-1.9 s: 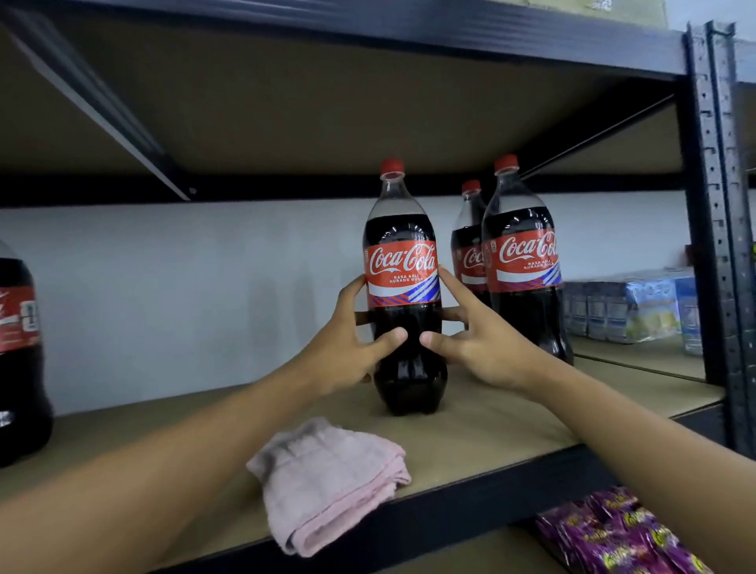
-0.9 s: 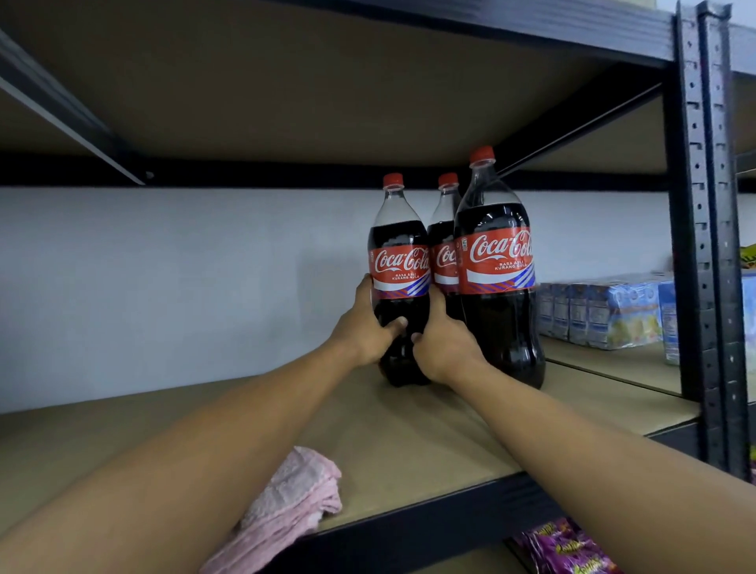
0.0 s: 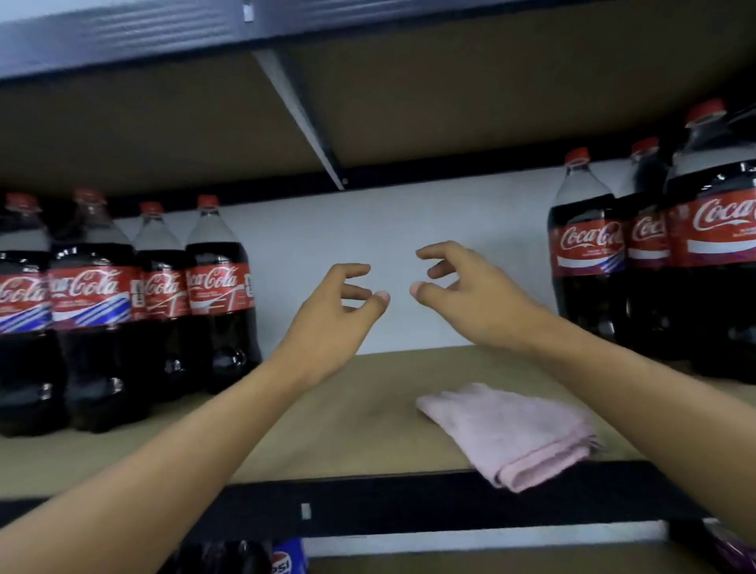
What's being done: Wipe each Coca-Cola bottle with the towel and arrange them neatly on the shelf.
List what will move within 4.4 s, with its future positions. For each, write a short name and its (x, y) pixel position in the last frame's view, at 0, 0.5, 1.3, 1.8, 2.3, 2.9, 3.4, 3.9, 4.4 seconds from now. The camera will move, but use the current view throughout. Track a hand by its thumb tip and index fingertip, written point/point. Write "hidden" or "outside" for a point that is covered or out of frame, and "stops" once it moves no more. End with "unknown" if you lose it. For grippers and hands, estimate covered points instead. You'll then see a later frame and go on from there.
Coca-Cola bottle with red and white label: (221, 296) (221, 296) (242, 295) (294, 287) (335, 280) (334, 274) (336, 281) (347, 282) (355, 280)
pink folded towel: (514, 433) (514, 433) (514, 433) (514, 433) (514, 433) (512, 446) (375, 245) (311, 244) (318, 320)
left hand: (384, 285)/(371, 260) (200, 329)/(185, 303) (225, 336)/(202, 283) (265, 333)/(232, 273) (312, 334)/(262, 265) (307, 339)/(269, 268) (281, 306)/(281, 266) (291, 306)/(294, 271) (301, 313)/(298, 270)
right hand: (411, 279)/(412, 248) (212, 323)/(228, 292) (235, 336)/(248, 285) (288, 329)/(314, 260) (344, 339)/(362, 273) (411, 403)/(421, 401) (341, 147)/(338, 152) (286, 243)/(288, 194) (295, 322)/(293, 258)

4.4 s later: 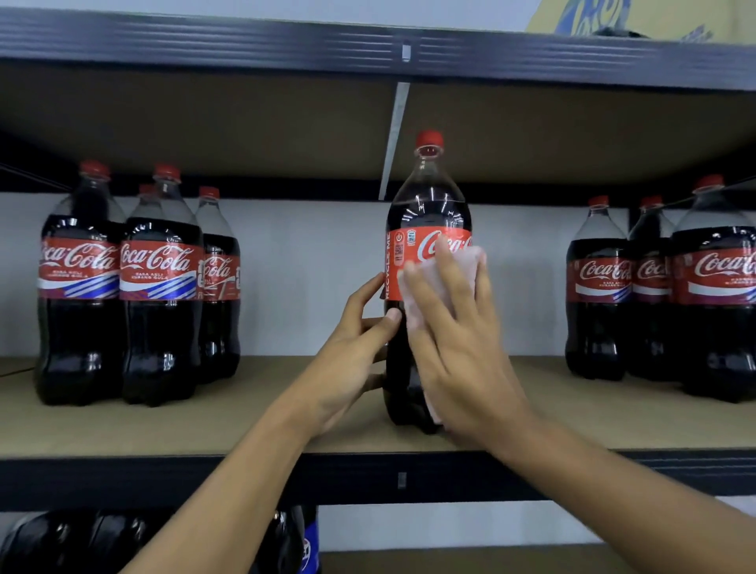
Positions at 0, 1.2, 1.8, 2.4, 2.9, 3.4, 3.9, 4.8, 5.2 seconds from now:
pink folded towel: (439, 314) (444, 330) (436, 317) (437, 316) (416, 237) (439, 251) (427, 324) (437, 234) (424, 321)
left hand: (399, 307)/(391, 270) (400, 291)/(399, 261) (401, 270)/(399, 240) (386, 274)/(393, 251) (386, 262)/(392, 243) (395, 261)/(394, 255) (376, 259)/(376, 248) (380, 255)/(380, 244) (410, 246)/(377, 248)
right hand: (412, 314)/(406, 259) (428, 334)/(441, 269) (424, 318)/(427, 256) (434, 290)/(438, 234) (432, 200)/(419, 159) (459, 200)/(455, 159) (449, 270)/(465, 222) (447, 155)/(433, 137) (446, 264)/(459, 214)

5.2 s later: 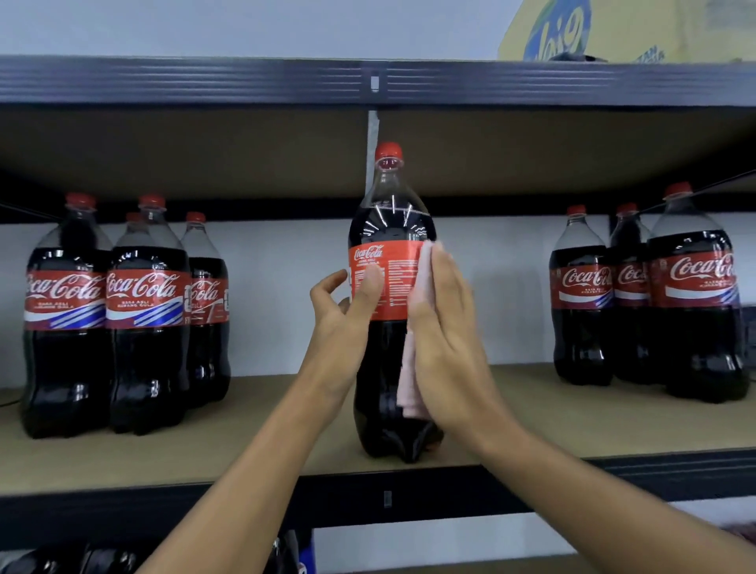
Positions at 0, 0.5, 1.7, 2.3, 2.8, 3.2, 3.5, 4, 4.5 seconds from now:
pink folded towel: (413, 334) (420, 351) (415, 295) (412, 273) (408, 259) (409, 360) (400, 239) (407, 303) (385, 175)
left hand: (385, 267)/(357, 267) (356, 275)/(352, 267) (386, 287)/(346, 262) (356, 281)/(358, 264) (364, 276)/(363, 280) (361, 266)/(364, 278) (354, 272)/(380, 283) (348, 271)/(367, 269) (342, 287)/(350, 257)
right hand: (420, 283)/(431, 234) (434, 279)/(427, 248) (427, 236)/(430, 202) (422, 216)/(420, 182) (416, 197)/(413, 168) (427, 298)/(436, 261) (398, 175)/(386, 154) (392, 310)/(385, 250) (359, 100)/(340, 88)

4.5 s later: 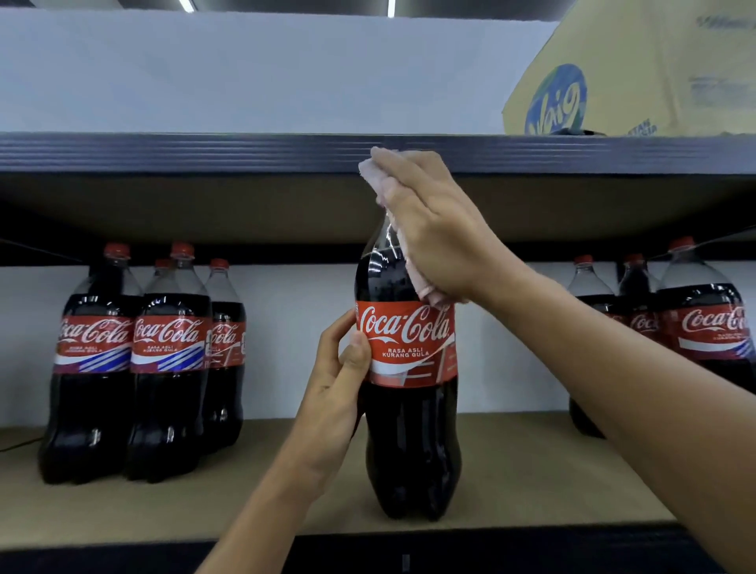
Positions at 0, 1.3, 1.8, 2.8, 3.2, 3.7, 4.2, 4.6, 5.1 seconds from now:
Coca-Cola bottle with red and white label: (408, 359) (403, 348) (404, 344) (503, 312) (612, 336) (627, 347) (624, 345) (626, 344) (632, 346)
pink folded towel: (404, 237) (481, 457) (557, 518) (517, 485) stops
left hand: (364, 342)/(369, 310) (373, 336)/(372, 318) (380, 342)/(372, 317) (517, 365)/(481, 307) (643, 387)/(588, 328) (662, 396)/(605, 336) (659, 396)/(619, 341) (662, 396)/(619, 342) (522, 372)/(510, 359)
right hand: (383, 175)/(365, 162) (460, 375)/(451, 344) (468, 450)/(462, 454) (535, 364)/(545, 297) (666, 383)/(673, 311) (683, 408)/(696, 342) (674, 399)/(683, 351) (675, 401)/(683, 355) (566, 373)/(559, 355)

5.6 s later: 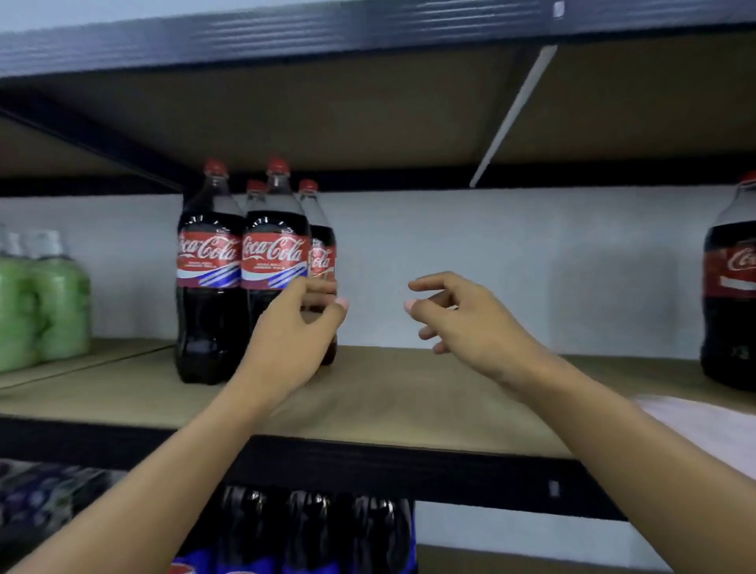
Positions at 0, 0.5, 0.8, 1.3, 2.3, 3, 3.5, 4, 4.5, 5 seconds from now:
Coca-Cola bottle with blue-striped label: (275, 275) (285, 275) (297, 275) (396, 273) (500, 263) (538, 273) (542, 275) (549, 276) (556, 274) (561, 273)
pink folded towel: (706, 436) (706, 436) (706, 436) (706, 436) (737, 471) (666, 291) (613, 256) (593, 263) (605, 301) (612, 242)
left hand: (339, 296)/(338, 283) (266, 308)/(240, 268) (269, 299)/(245, 260) (390, 305)/(358, 255) (520, 305)/(471, 258) (565, 301)/(497, 256) (547, 288)/(517, 250) (527, 291)/(526, 265) (546, 277)/(546, 262) (551, 280)/(556, 263)
right hand: (410, 298)/(405, 284) (280, 317)/(291, 270) (290, 318)/(314, 271) (410, 314)/(433, 258) (594, 412)/(587, 406) (654, 195)/(623, 192) (572, 250)/(566, 192) (562, 278)/(544, 221) (566, 316)/(557, 253) (573, 263)/(561, 209)

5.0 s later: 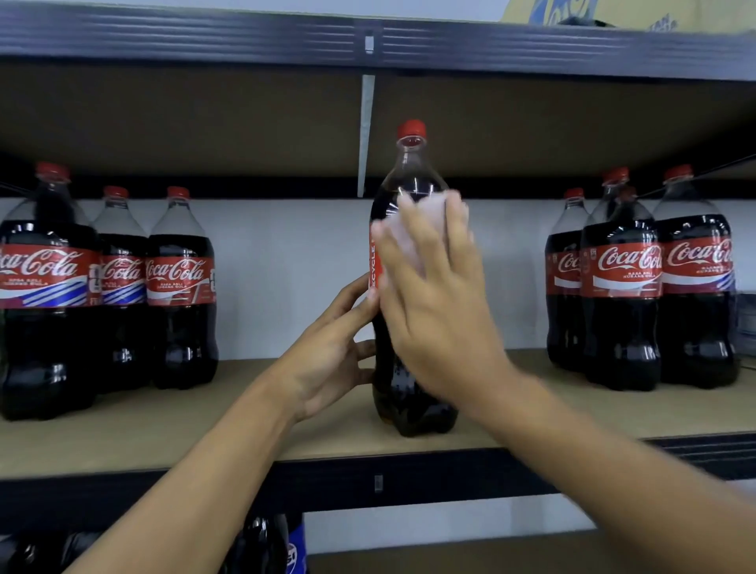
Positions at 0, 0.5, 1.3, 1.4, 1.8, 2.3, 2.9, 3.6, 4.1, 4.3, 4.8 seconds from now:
Coca-Cola bottle with blue-striped label: (413, 281) (408, 283) (406, 283) (404, 282) (401, 281) (396, 281) (388, 281) stops
pink folded towel: (422, 254) (417, 208) (410, 241) (417, 295) (418, 218) (410, 320) (399, 359) (396, 348) (396, 257) (400, 354) (395, 274)
left hand: (381, 290)/(395, 273) (381, 267)/(395, 269) (366, 272)/(366, 248) (363, 274)/(370, 248) (373, 264)/(365, 248) (356, 269)/(358, 247) (365, 261)/(354, 246) (364, 268)/(357, 253) (383, 254)/(342, 248) (378, 267)/(353, 256) (357, 265)/(351, 258)
right hand: (393, 274)/(387, 225) (407, 153)/(394, 140) (411, 210)/(394, 171) (411, 278)/(407, 222) (423, 170)/(420, 129) (405, 292)/(406, 229) (390, 342)/(404, 273) (390, 323)/(406, 250) (399, 216)/(405, 166) (393, 336)/(413, 265) (394, 241)/(413, 182)

